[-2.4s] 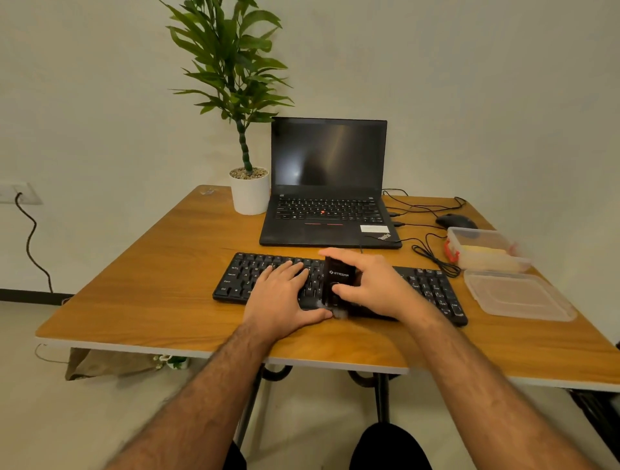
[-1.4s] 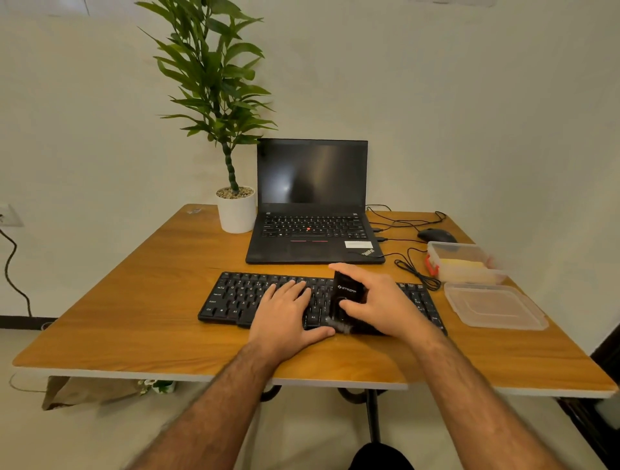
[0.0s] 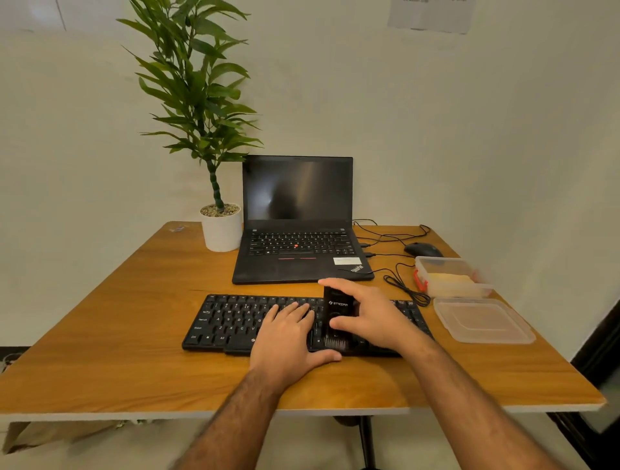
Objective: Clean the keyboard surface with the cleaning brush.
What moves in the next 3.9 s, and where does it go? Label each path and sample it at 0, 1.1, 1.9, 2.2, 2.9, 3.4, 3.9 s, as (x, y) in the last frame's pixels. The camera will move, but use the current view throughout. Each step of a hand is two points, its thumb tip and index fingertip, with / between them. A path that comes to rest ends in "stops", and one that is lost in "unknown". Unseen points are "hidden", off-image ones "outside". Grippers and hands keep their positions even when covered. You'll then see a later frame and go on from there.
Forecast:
black cleaning brush: (338, 314) (332, 299) (336, 286) (352, 264) (341, 285) stops
right hand: (330, 319)/(319, 275) (325, 302)/(318, 260) (327, 291)/(321, 250) (345, 267)/(351, 227) (333, 292)/(323, 255) (334, 286)/(335, 248) (338, 286)/(344, 246)

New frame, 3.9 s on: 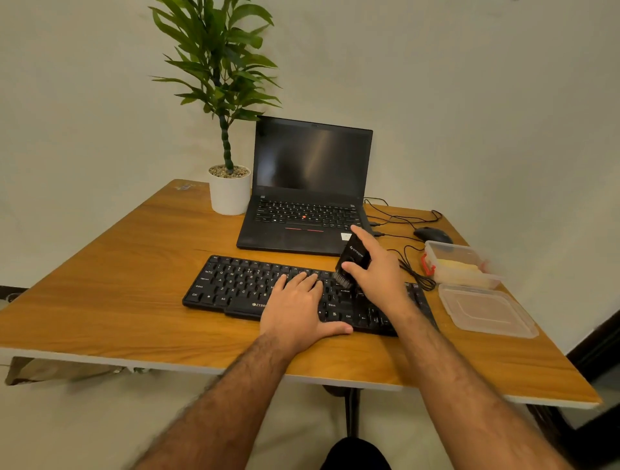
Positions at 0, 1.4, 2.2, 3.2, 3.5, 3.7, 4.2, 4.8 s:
black cleaning brush: (352, 260) (350, 286) (412, 256) (367, 263) (369, 267) (366, 274) (378, 275) (384, 251)
left hand: (354, 326)/(321, 277) (353, 326)/(320, 278) (369, 331)/(339, 279) stops
right hand: (346, 260)/(357, 220) (341, 293)/(343, 247) (402, 257)/(430, 216) (357, 266)/(366, 224) (359, 272)/(361, 230) (358, 280)/(358, 237) (370, 280)/(365, 238) (375, 257)/(382, 215)

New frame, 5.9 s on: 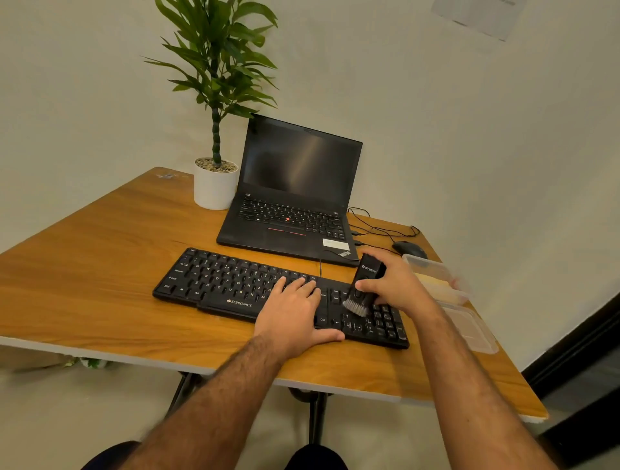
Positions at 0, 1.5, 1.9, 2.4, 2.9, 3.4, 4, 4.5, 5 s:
black cleaning brush: (366, 282) (357, 295) (355, 296) (347, 305) (368, 301) (365, 296) (355, 298) (362, 296) (362, 299)
right hand: (356, 285)/(362, 246) (348, 296)/(362, 253) (345, 299)/(349, 253) (339, 311)/(332, 265) (357, 304)/(367, 259) (357, 296)/(371, 254) (346, 296)/(366, 255) (354, 294)/(371, 254) (352, 301)/(363, 258)

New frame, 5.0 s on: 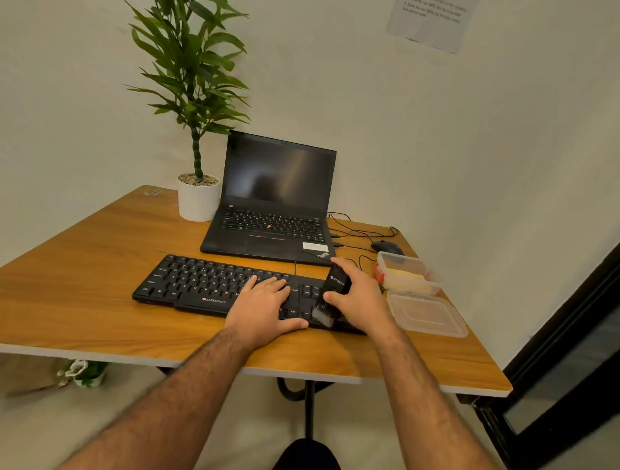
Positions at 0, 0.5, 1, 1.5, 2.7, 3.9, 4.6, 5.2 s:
black cleaning brush: (333, 292) (355, 291) (350, 263) (344, 271) (339, 280) (358, 289) (356, 290) (371, 302)
left hand: (310, 321)/(289, 283) (339, 326)/(318, 281) (338, 327)/(314, 282) (338, 324)/(314, 283) (330, 314)/(310, 280) (342, 326)/(319, 285) (348, 329)/(330, 289) (348, 328)/(329, 290)
right hand: (324, 294)/(332, 254) (346, 289)/(358, 251) (343, 261)/(363, 232) (336, 271)/(354, 239) (332, 278)/(345, 244) (350, 289)/(358, 251) (347, 291)/(356, 252) (361, 302)/(368, 263)

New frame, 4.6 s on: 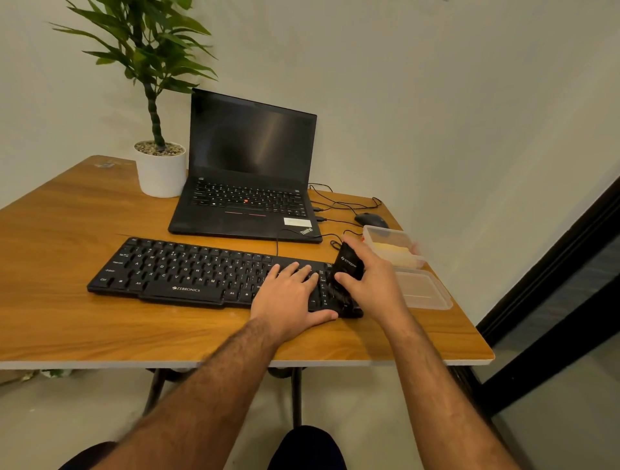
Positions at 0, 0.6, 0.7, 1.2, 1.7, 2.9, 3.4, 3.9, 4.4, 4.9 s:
black cleaning brush: (345, 270) (361, 282) (366, 277) (372, 283) (343, 271) (333, 255) (342, 262) (365, 264) (365, 265) (355, 246)
right hand: (336, 272)/(345, 230) (351, 284)/(357, 242) (357, 278)/(367, 238) (364, 285)/(378, 244) (336, 270)/(353, 231) (328, 257)/(330, 218) (334, 266)/(335, 225) (357, 268)/(367, 229) (356, 265)/(371, 232) (347, 249)/(361, 216)

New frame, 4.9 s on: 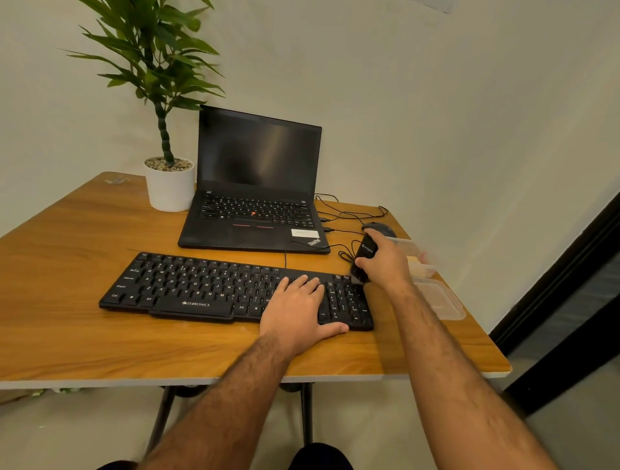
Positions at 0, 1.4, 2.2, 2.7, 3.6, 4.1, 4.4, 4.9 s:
black cleaning brush: (364, 257) (351, 257) (338, 257) (299, 250) (373, 274) (383, 292) (378, 297) (386, 299)
left hand: (349, 322)/(322, 278) (348, 323)/(322, 279) (349, 323)/(321, 279) (345, 326)/(322, 288) (347, 327)/(321, 289) (347, 327)/(322, 289) (347, 326)/(322, 288) (343, 317)/(331, 290)
right hand: (357, 259)/(370, 227) (345, 257)/(351, 222) (331, 256)/(340, 220) (292, 254)/(297, 216) (364, 276)/(374, 242) (375, 293)/(395, 253) (368, 296)/(386, 253) (376, 298)/(402, 261)

